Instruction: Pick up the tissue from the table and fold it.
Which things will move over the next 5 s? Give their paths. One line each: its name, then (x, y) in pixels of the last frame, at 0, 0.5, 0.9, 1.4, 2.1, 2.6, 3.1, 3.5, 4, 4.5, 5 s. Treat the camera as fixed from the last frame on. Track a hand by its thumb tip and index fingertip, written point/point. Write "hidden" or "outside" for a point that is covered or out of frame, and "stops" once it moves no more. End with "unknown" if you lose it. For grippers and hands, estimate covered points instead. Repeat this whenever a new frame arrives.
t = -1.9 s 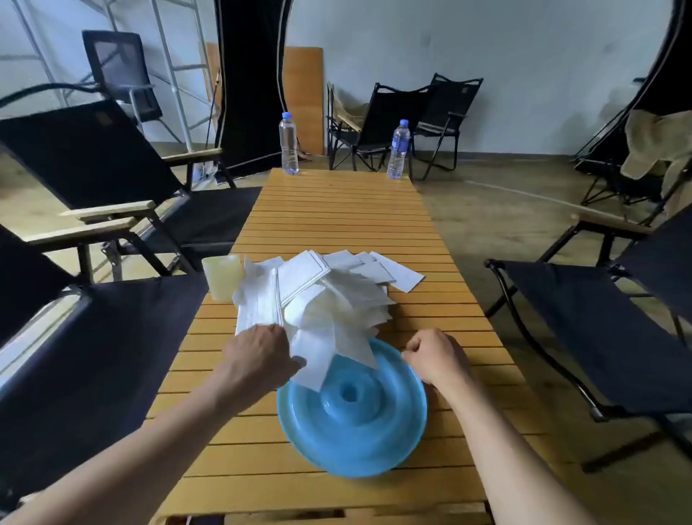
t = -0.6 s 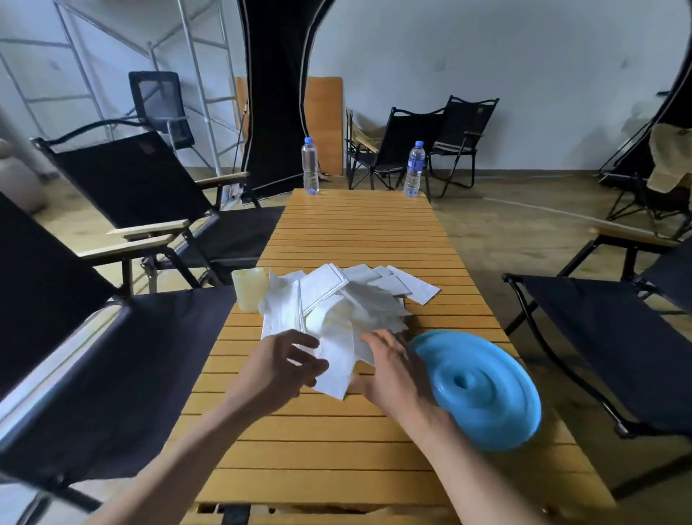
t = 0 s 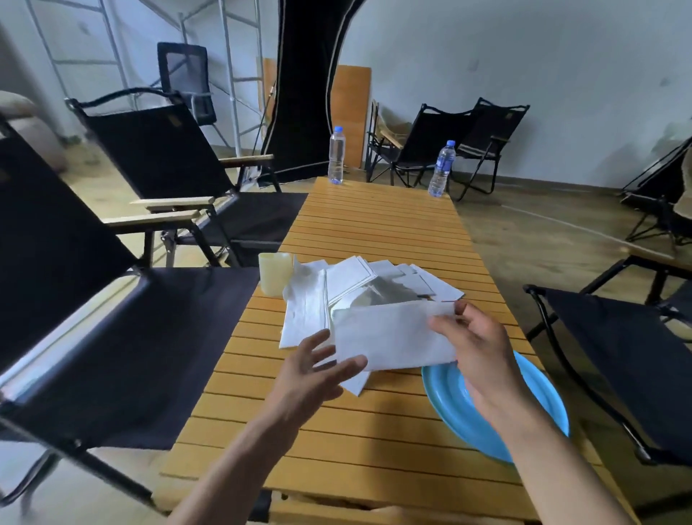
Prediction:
white tissue: (394, 336) (360, 421) (353, 436) (354, 441) (354, 441) hidden hidden hidden hidden hidden hidden
white tissue: (353, 379) (353, 379) (353, 379) (348, 358) (350, 401) (355, 430) (356, 434) (356, 434) (356, 434) hidden hidden
white tissue: hidden (356, 311) (356, 311) (356, 311) (356, 311) (356, 311) (355, 306) (346, 316) (351, 392) (358, 438) (361, 433)
left hand: (365, 360)/(337, 327) (314, 396)/(311, 398) (311, 405)/(298, 395) (325, 363)/(308, 368) (335, 383)/(335, 381) (319, 410)/(304, 392) (321, 383)/(305, 366) (309, 336)/(322, 344) (341, 384)/(345, 365) (309, 410)/(307, 401) (311, 411)/(311, 395)
right hand: (428, 320)/(424, 311) (392, 412)/(400, 399) (384, 422)/(407, 400) (361, 351)/(357, 346) (381, 381)/(376, 364) (378, 410)/(393, 391) (325, 326)/(331, 310) (366, 311)/(357, 313) (378, 340)/(378, 333) (398, 424)/(399, 411) (397, 403)/(393, 392)

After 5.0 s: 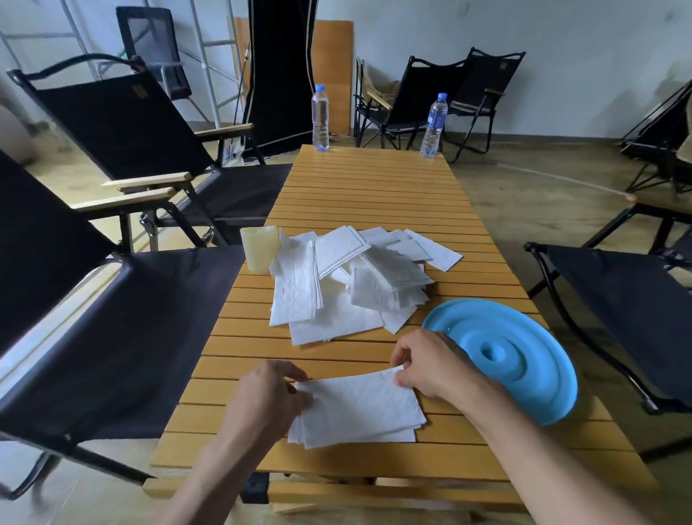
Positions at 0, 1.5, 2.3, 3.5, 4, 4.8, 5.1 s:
white tissue: (373, 288) (373, 288) (370, 294) (338, 296) (347, 344) (348, 350) (348, 342)
left hand: (306, 389)/(306, 372) (306, 376)/(303, 377) (328, 344)/(324, 333) (326, 328)/(295, 304) (318, 337)/(319, 337) (286, 334)/(309, 335) (304, 362)/(315, 323)
right hand: (396, 374)/(391, 363) (395, 408)/(400, 381) (396, 284)/(394, 281) (362, 291)/(363, 286) (355, 305)/(348, 309) (373, 341)/(377, 315) (390, 329)/(375, 321)

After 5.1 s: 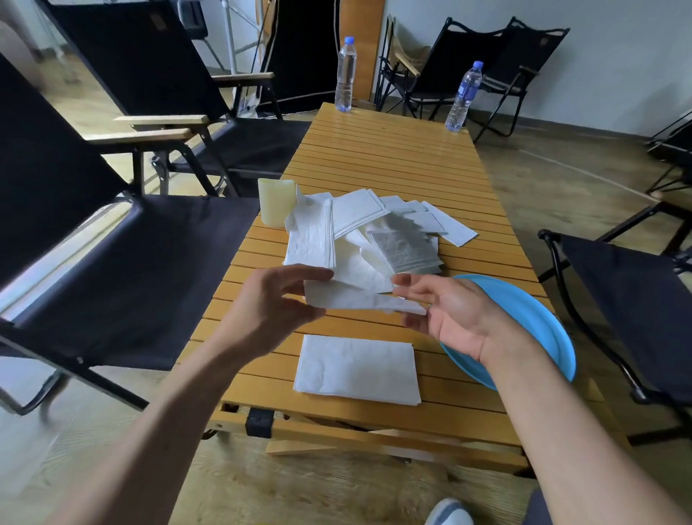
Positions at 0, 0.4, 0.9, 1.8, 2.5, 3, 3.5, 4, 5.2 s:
white tissue: (363, 298) (356, 304) (360, 368) (357, 371) (357, 371) (357, 371) (357, 371) (357, 371) hidden
white tissue: hidden (309, 235) (309, 235) (297, 223) (330, 274) (334, 275) (347, 278) (347, 338) (359, 370)
left hand: (319, 312)/(333, 276) (328, 289)/(321, 308) (316, 351)/(302, 360) (289, 292)/(275, 277) (315, 312)/(307, 283) (329, 301)/(297, 261) (285, 279)/(273, 260) (325, 317)/(324, 303) (279, 308)/(265, 291)
right hand: (405, 292)/(391, 282) (383, 300)/(390, 301) (383, 348)/(398, 346) (318, 248)/(311, 246) (374, 303)/(361, 295) (374, 262)/(370, 257) (392, 250)/(386, 252) (388, 305)/(388, 303) (336, 280)/(312, 275)

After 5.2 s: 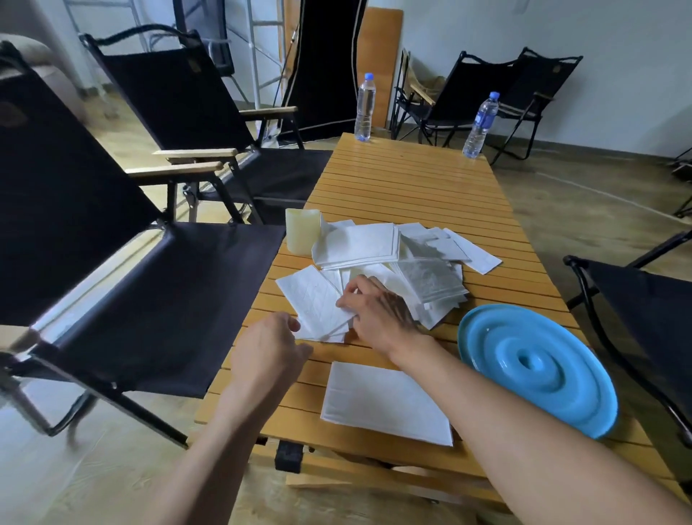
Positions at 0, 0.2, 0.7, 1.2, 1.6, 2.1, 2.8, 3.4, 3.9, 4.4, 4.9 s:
white tissue: (315, 301) (315, 299) (364, 340) (390, 399) (388, 402) (385, 409) (385, 409) (385, 409) hidden hidden hidden
white tissue: hidden hidden (326, 302) (326, 302) (326, 302) (318, 303) (329, 304) (373, 368) (389, 399) (377, 399) (375, 399)
left hand: (308, 337)/(293, 320) (304, 326)/(289, 302) (354, 322)/(347, 329) (341, 359)/(335, 354) (335, 359)/(323, 350) (305, 342)/(290, 335) (307, 328)/(291, 314) (354, 340)/(368, 330) (343, 366)/(330, 354) (332, 366)/(317, 347) (316, 338)/(299, 326)
right hand: (363, 309)/(339, 304) (361, 295)/(351, 295) (407, 335)/(404, 323) (427, 384)/(437, 381) (422, 394)/(446, 387) (339, 320)/(350, 329) (360, 302)/(371, 297) (397, 335)/(411, 332) (432, 386)/(443, 384) (416, 374)/(435, 369) (350, 318)/(359, 319)

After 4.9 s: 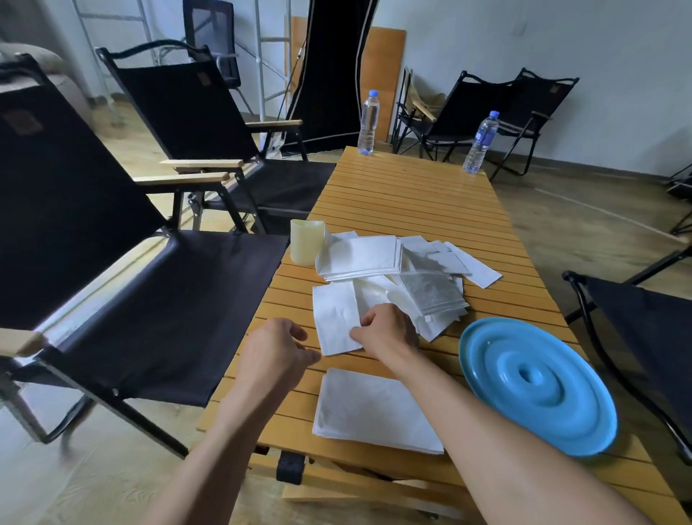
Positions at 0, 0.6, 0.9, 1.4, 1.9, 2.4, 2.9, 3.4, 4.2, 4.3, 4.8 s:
white tissue: (337, 317) (385, 345) (379, 397) (378, 410) (378, 410) (378, 410) (378, 410) hidden hidden hidden hidden
white tissue: hidden hidden (435, 293) (435, 293) (420, 282) (379, 310) (385, 334) (382, 405) (377, 414) stops
white tissue: hidden hidden hidden hidden hidden hidden (414, 313) (414, 313) (385, 318) stops
left hand: (320, 348)/(303, 336) (342, 324)/(343, 334) (339, 379)/(324, 382) (344, 383)/(320, 375) (347, 337)/(336, 329) (347, 330)/(333, 301) (347, 294)/(348, 308) (339, 388)/(316, 374) (342, 335)/(329, 329) (341, 334)/(329, 329) (335, 337)/(322, 327)
right hand: (353, 329)/(362, 330) (416, 334)/(419, 327) (413, 384)/(431, 374) (405, 367)/(431, 358) (424, 298)/(423, 293) (376, 312)/(381, 306) (400, 337)/(402, 318) (411, 392)/(429, 388) (395, 309)/(394, 294) (395, 308)/(397, 296) (367, 335)/(367, 329)

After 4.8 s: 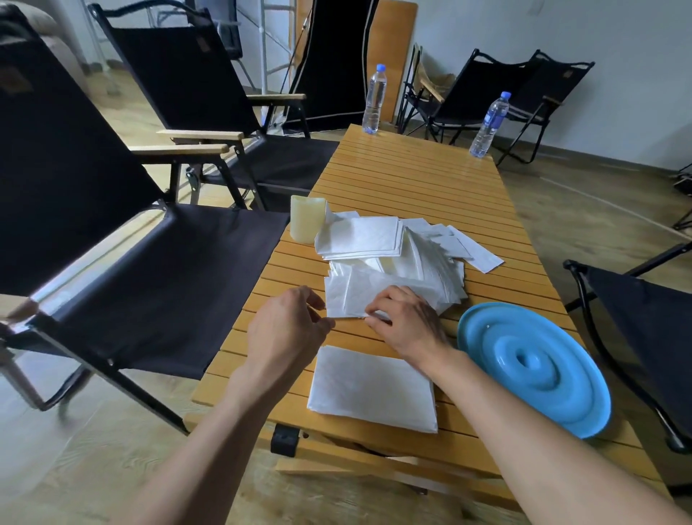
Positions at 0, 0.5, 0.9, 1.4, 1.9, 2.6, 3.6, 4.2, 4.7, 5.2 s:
white tissue: (384, 290) (369, 291) (369, 300) (381, 355) (372, 389) (372, 388) hidden hidden hidden hidden
white tissue: hidden hidden hidden (384, 296) (384, 296) (376, 288) (379, 392) (377, 401) stops
white tissue: hidden hidden hidden hidden hidden (368, 304) (368, 304) (359, 295) (362, 295) (374, 376)
left hand: (334, 315)/(321, 304) (354, 295)/(342, 247) (350, 281)/(347, 290) (341, 321)/(337, 325) (338, 352)/(317, 342) (340, 306)/(315, 276) (334, 349)/(322, 342) (322, 320)/(310, 310) (349, 305)/(345, 280) (328, 327)/(327, 336)
right hand: (366, 314)/(366, 308) (381, 284)/(379, 285) (374, 305)/(385, 280) (409, 345)/(411, 332) (412, 393)/(428, 369) (417, 291)/(420, 290) (413, 376)/(425, 372) (366, 306)/(358, 298) (374, 299)/(373, 298) (409, 364)/(416, 361)

